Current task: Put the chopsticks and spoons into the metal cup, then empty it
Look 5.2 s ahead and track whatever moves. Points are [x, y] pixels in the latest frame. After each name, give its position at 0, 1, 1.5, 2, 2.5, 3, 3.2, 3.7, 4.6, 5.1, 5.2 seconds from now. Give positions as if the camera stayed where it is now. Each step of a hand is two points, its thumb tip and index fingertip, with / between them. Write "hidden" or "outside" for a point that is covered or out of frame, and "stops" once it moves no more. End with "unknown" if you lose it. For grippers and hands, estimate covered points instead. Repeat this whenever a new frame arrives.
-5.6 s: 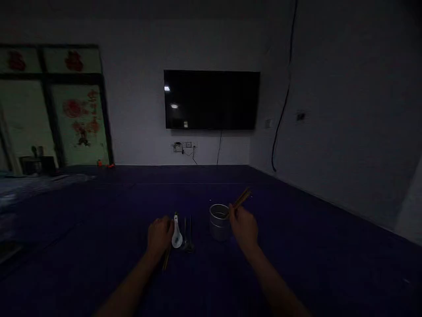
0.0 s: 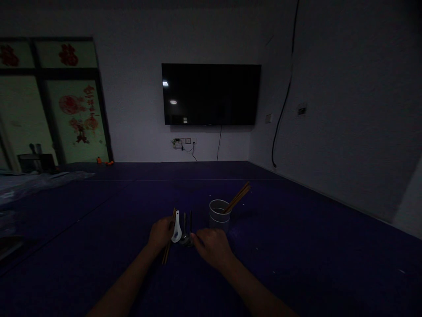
pair of wooden chopsticks: [169, 241] [169, 241] [169, 241] [169, 242] [169, 240] [169, 240] [168, 238] [167, 237] [162, 239] [158, 236] [159, 225]
left hand: [174, 226]/[175, 224] [174, 226]/[176, 225] [175, 226]/[177, 224] [175, 226]/[176, 225] [175, 226]/[176, 225] [174, 226]/[175, 225] [170, 225]/[172, 227] [173, 223]/[165, 227] [165, 227]/[162, 228] [162, 226]/[159, 229] [161, 218]/[158, 221]

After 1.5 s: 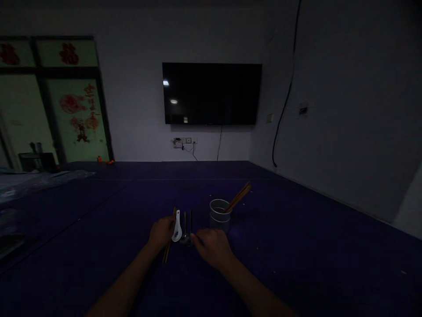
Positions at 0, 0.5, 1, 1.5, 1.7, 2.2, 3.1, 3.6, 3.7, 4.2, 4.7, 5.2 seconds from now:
pair of wooden chopsticks: [169, 240] [169, 241] [169, 240] [169, 239] [168, 237] [168, 236] [162, 238] [159, 235] [159, 224] [189, 224] [237, 220] [235, 205]
left hand: [176, 225]/[177, 224] [175, 226]/[177, 225] [175, 225]/[176, 224] [174, 225]/[175, 225] [170, 224]/[173, 226] [173, 223]/[166, 226] [165, 226]/[162, 227] [163, 225]/[159, 228] [162, 217]/[158, 220] [185, 226]/[190, 222] [179, 221]/[179, 207] [173, 218]/[172, 221]
right hand: [192, 235]/[197, 244] [193, 236]/[198, 244] [192, 235]/[197, 243] [193, 235]/[198, 244] [193, 235]/[198, 243] [193, 235]/[198, 243] [193, 235]/[198, 243] [193, 234]/[198, 243] [193, 234]/[198, 243] [192, 233]/[191, 225] [235, 220]/[224, 216] [235, 200]/[231, 205]

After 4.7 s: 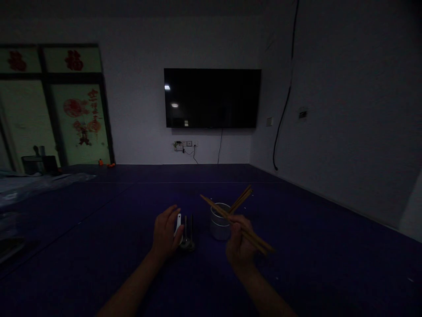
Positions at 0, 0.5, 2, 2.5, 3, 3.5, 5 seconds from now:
pair of wooden chopsticks: [238, 225] [236, 209] stops
white ceramic spoon: [178, 228] [178, 228] [178, 228] [178, 228] [178, 228] [178, 230] [200, 228]
left hand: [180, 225]/[180, 210] [173, 222]/[173, 225] [176, 227]/[174, 233] [177, 227]/[175, 234] [177, 227]/[175, 234] [176, 227]/[175, 232] [191, 232]/[193, 227]
right hand: [236, 225]/[224, 220] [236, 203]/[232, 209] [231, 206]/[248, 196] [217, 220]/[222, 206] [188, 247]/[187, 252] [191, 245]/[191, 251] [204, 223]/[197, 230]

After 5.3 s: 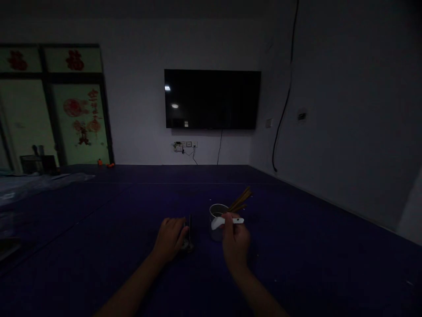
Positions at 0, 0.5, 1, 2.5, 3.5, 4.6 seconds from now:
white ceramic spoon: [226, 221] [227, 215] [230, 213] hidden hidden hidden
left hand: [186, 229]/[188, 223] [187, 228]/[187, 231] [186, 229]/[186, 233] [186, 230]/[185, 236] [187, 232]/[184, 238] [186, 235]/[181, 243]
right hand: [227, 215]/[220, 218] [223, 211]/[222, 213] [224, 209]/[224, 215] [216, 217]/[219, 223] [218, 215]/[218, 224] [189, 247]/[192, 250]

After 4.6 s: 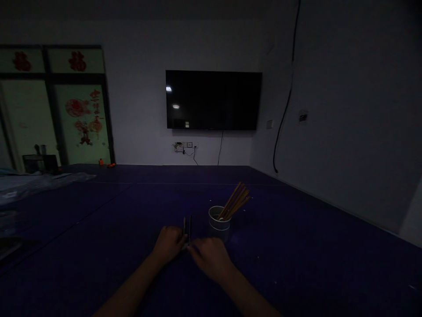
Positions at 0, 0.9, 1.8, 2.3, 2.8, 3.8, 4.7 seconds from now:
left hand: [186, 235]/[181, 243] [194, 239]/[180, 248] stops
right hand: [189, 248]/[192, 251] [190, 261]/[190, 253] [190, 262]/[189, 252] [190, 261]/[190, 253] stops

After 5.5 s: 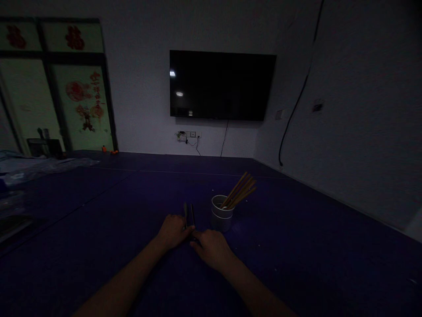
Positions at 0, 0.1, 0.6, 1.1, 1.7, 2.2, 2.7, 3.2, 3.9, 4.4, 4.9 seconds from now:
metal spoon: [186, 217] [185, 217] [186, 217] [186, 216] [186, 217] [186, 217] [187, 217] [186, 216] [186, 216] [189, 217] [188, 207]
left hand: [196, 227]/[184, 231] [196, 227]/[184, 232] [195, 227]/[183, 231] [196, 227]/[184, 231] [195, 227]/[183, 231] [195, 226]/[183, 231] [195, 226]/[184, 231] [194, 226]/[183, 231] [192, 225]/[183, 231] [193, 223]/[186, 230] [190, 216]/[186, 222]
right hand: [192, 244]/[193, 238] [193, 244]/[192, 237] [192, 244]/[192, 237] [192, 245]/[193, 237] [192, 245]/[192, 237] [192, 245]/[192, 236] [192, 246]/[193, 237] [192, 246]/[192, 236] [196, 241]/[194, 238] [196, 240]/[195, 240] [194, 231]/[194, 234]

